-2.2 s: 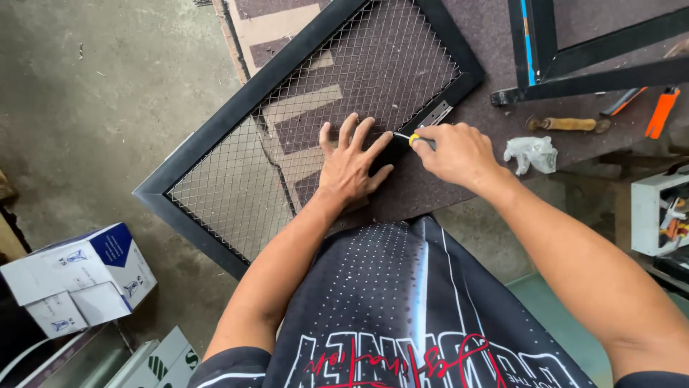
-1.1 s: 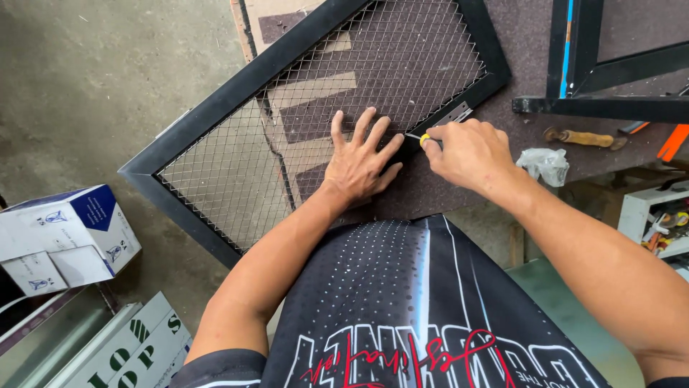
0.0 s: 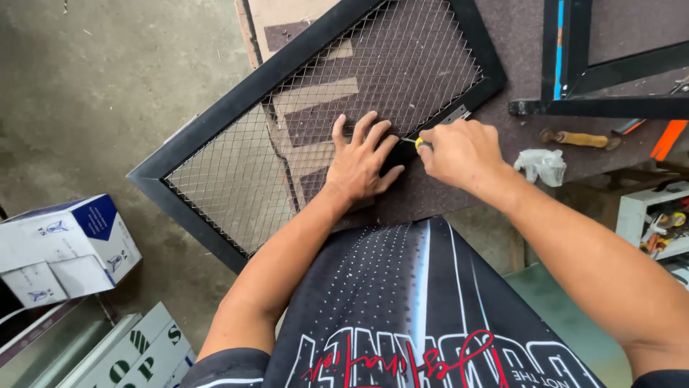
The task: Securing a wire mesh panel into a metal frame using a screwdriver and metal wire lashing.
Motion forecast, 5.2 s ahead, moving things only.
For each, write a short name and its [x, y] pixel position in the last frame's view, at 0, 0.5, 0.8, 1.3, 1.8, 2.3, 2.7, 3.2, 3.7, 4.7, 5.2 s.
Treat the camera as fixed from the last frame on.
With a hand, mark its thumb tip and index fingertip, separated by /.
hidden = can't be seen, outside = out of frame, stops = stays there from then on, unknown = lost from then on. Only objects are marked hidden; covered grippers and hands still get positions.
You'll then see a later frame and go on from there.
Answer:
black metal frame with wire mesh: [321, 119] [321, 121] [321, 122] [321, 124] [316, 127] [314, 129] [314, 129] [319, 123] [323, 126] [304, 118] [307, 119]
yellow and gray screwdriver: [425, 145] [421, 146] [419, 142] [442, 140] [433, 143] [434, 140] [431, 141] [429, 140] [425, 142] [433, 156] [424, 156]
right hand: [423, 150]/[424, 139] [419, 149]/[422, 143] [417, 148]/[422, 142] [440, 144]/[442, 132] [430, 147]/[432, 137] [432, 144]/[437, 140] [427, 146]/[435, 143] [427, 144]/[427, 135] [420, 148]/[428, 146] [430, 160]/[431, 143] [422, 160]/[420, 146]

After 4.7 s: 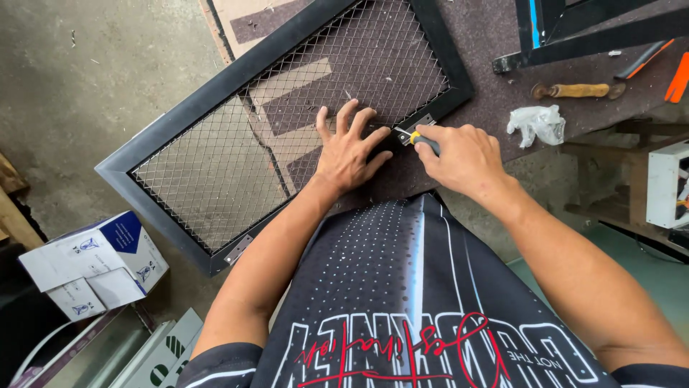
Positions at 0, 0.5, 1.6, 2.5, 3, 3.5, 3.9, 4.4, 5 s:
yellow and gray screwdriver: [422, 141] [413, 142] [408, 131] [411, 135] [431, 130] [419, 134] [418, 119] [415, 128] [410, 121]
right hand: [418, 146]/[419, 128] [411, 147]/[409, 132] [407, 133]/[415, 129] [398, 142]/[409, 140] [428, 135]/[430, 119] [413, 135]/[417, 124] [414, 122]/[421, 118] [413, 133]/[413, 118] [405, 132]/[413, 127]

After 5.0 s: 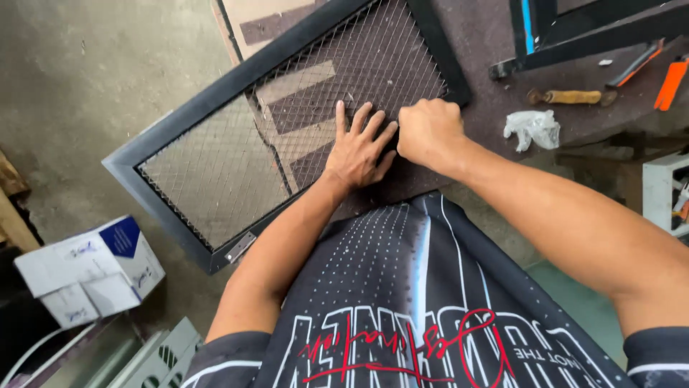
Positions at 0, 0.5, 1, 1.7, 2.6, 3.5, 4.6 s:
black metal frame with wire mesh: [293, 116] [282, 122] [283, 123] [282, 118] [284, 121] [290, 119] [279, 123]
yellow and gray screwdriver: [415, 125] [443, 124] [427, 122] [424, 124] [417, 115] [420, 118] [433, 117]
left hand: [392, 155]/[393, 121] [386, 158]/[400, 116] [382, 161]/[396, 113] [379, 159]/[397, 110] [383, 160]/[399, 111] [385, 150]/[396, 119] [385, 146]/[401, 109]
right hand: [410, 135]/[417, 130] [438, 127]/[446, 115] [422, 122]/[427, 114] [420, 125]/[424, 114] [415, 121]/[425, 124] [419, 121]/[425, 119] [429, 120]/[433, 114]

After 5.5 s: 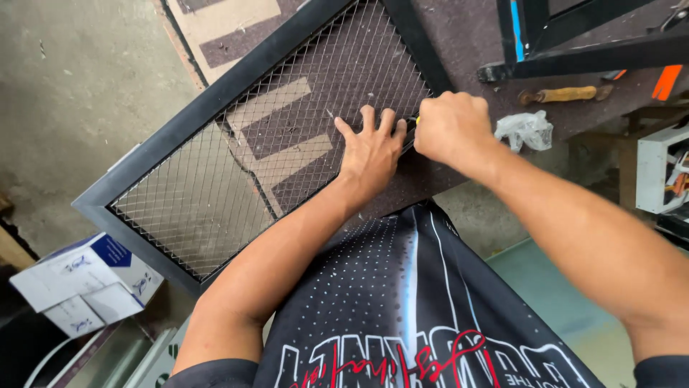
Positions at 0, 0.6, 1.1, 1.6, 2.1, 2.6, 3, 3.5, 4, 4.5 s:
black metal frame with wire mesh: [269, 140] [271, 136] [276, 134] [273, 145] [269, 145] [271, 145] [269, 150] [274, 147] [275, 145] [254, 146]
yellow and gray screwdriver: [422, 122] [434, 124] [427, 126] [458, 123] [451, 130] [446, 126] [439, 117] [446, 125] [434, 125] [477, 139]
left hand: [390, 157]/[400, 118] [384, 160]/[398, 115] [386, 157]/[398, 117] [387, 167]/[407, 118] [401, 166]/[413, 119] [399, 169]/[413, 121] [402, 170]/[412, 121] [406, 166]/[410, 125] stops
right hand: [424, 127]/[435, 124] [432, 130]/[434, 116] [427, 132]/[432, 130] [453, 129]/[457, 116] [445, 133]/[449, 125] [443, 129]/[450, 129] [437, 120]/[445, 114] [444, 130]/[447, 118] [435, 132]/[447, 131] [473, 140]/[481, 137]

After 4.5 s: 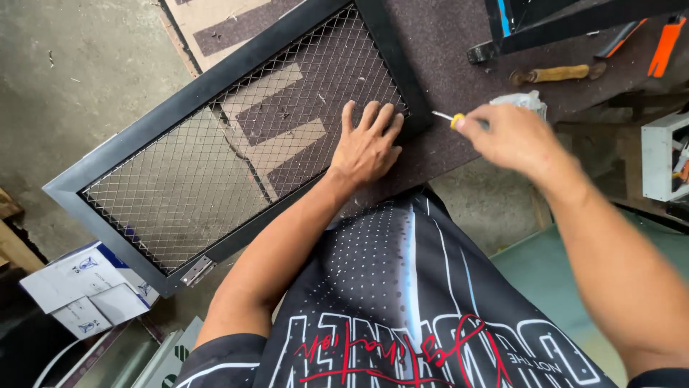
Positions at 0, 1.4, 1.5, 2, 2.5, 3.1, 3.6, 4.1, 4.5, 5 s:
black metal frame with wire mesh: [248, 140] [244, 130] [239, 126] [244, 134] [239, 140] [244, 138] [247, 141] [247, 127] [246, 116] [249, 121]
yellow and gray screwdriver: [463, 124] [421, 105] [423, 96] [430, 112] [421, 125] [421, 118] [453, 135] [448, 120] [440, 106] hidden
left hand: [398, 154]/[399, 115] [393, 148]/[398, 112] [394, 146]/[395, 114] [397, 147]/[394, 117] [395, 148]/[395, 118] [401, 149]/[394, 112] [402, 145]/[391, 114] [417, 136]/[397, 110] [411, 114]/[401, 111] [406, 110]/[400, 109]
right hand: [458, 124]/[468, 122] [426, 113]/[429, 109] [432, 110]/[431, 105] [427, 120]/[430, 108] [418, 130]/[423, 127] [412, 124]/[422, 111] [453, 139]/[462, 135] [445, 131]/[447, 113] [435, 115]/[435, 109] [418, 118]/[421, 113]

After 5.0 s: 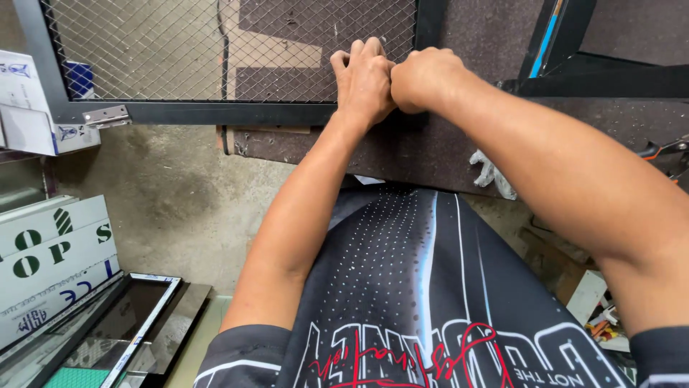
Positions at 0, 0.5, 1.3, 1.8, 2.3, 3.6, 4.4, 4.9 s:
black metal frame with wire mesh: [231, 27] [232, 24] [225, 42] [244, 51] [274, 85] outside outside outside
yellow and gray screwdriver: hidden hidden [410, 152] [393, 162] [411, 201] [632, 122] stops
wooden-handled spline roller: hidden hidden hidden hidden hidden [553, 136] [498, 180] [458, 161]
left hand: [402, 84]/[396, 81] [399, 91]/[392, 80] [404, 135]/[386, 87] [407, 147]/[389, 101] [244, 155]/[216, 135] [316, 181]/[313, 185] [373, 95]/[358, 55] [312, 82]/[277, 22]
right hand: [410, 95]/[415, 93] [411, 99]/[417, 96] [431, 106]/[430, 93] [427, 127]/[432, 116] [418, 146]/[444, 131] [544, 152]/[558, 138] [500, 198]/[512, 180] [447, 152]/[448, 160]

